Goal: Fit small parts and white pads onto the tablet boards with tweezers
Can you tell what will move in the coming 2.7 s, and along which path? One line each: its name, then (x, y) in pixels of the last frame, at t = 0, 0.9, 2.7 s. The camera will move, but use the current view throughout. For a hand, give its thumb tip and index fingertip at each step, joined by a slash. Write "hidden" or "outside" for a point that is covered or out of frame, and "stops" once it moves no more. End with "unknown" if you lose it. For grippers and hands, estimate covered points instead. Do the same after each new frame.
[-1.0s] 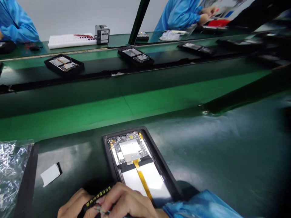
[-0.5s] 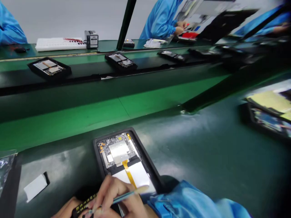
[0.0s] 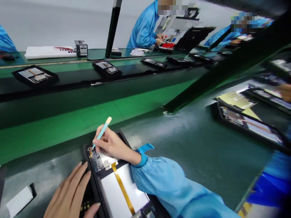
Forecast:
light blue tweezers with cream end: (102, 133) (103, 133) (175, 106)
open tablet in black tray: (118, 180) (118, 176) (115, 161)
left hand: (97, 197)/(91, 169) (102, 190)/(93, 163) (128, 191)/(131, 167)
right hand: (92, 139)/(98, 135) (91, 143)/(98, 138) (160, 104)/(168, 106)

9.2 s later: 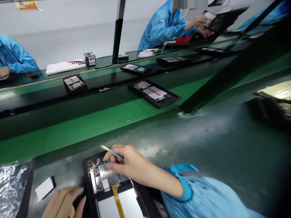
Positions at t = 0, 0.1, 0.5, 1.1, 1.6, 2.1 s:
light blue tweezers with cream end: (113, 153) (102, 156) (95, 156) stops
right hand: (108, 164)/(104, 164) (103, 168)/(98, 165) (95, 166)/(93, 167) (97, 162)/(94, 167) (97, 162)/(94, 167) (91, 164)/(92, 165)

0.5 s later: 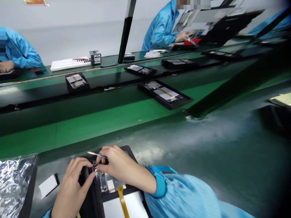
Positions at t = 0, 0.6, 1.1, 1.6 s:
left hand: (94, 171)/(91, 168) (93, 164)/(93, 167) (93, 165)/(94, 166) (92, 169)/(94, 167)

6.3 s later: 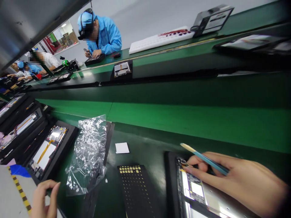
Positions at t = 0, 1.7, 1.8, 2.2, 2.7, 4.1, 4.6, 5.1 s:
light blue tweezers with cream end: (206, 159) (198, 156) (199, 155) (198, 154) (198, 153) (195, 154) (188, 154) (270, 151)
open tablet in black tray: (211, 203) outside stops
right hand: (183, 166)/(193, 169) (192, 166)/(193, 168) (191, 167)/(193, 169) (193, 167)/(192, 168) (191, 167)/(193, 166) (193, 164)/(193, 167) (191, 164)/(191, 167) (241, 138)/(242, 157)

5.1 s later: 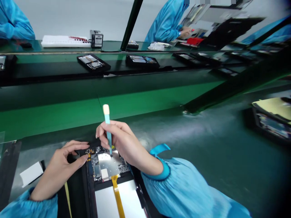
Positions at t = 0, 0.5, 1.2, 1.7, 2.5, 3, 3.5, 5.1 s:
light blue tweezers with cream end: (108, 128) (107, 134) (108, 137) (108, 138) (109, 140) (108, 140) (109, 139) (112, 132)
right hand: (99, 124)/(100, 139) (99, 132)/(102, 138) (93, 142)/(98, 144) (93, 144)/(99, 144) (95, 145)/(101, 145) (94, 144)/(100, 145) (94, 143)/(100, 144) (101, 132)/(108, 134)

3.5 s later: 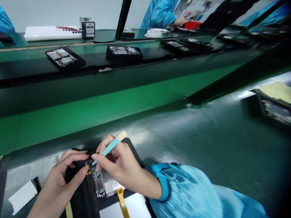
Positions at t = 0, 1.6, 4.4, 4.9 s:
light blue tweezers with cream end: (110, 148) (113, 141) hidden (122, 206)
right hand: (92, 155)/(100, 155) (99, 143)/(108, 143) unknown

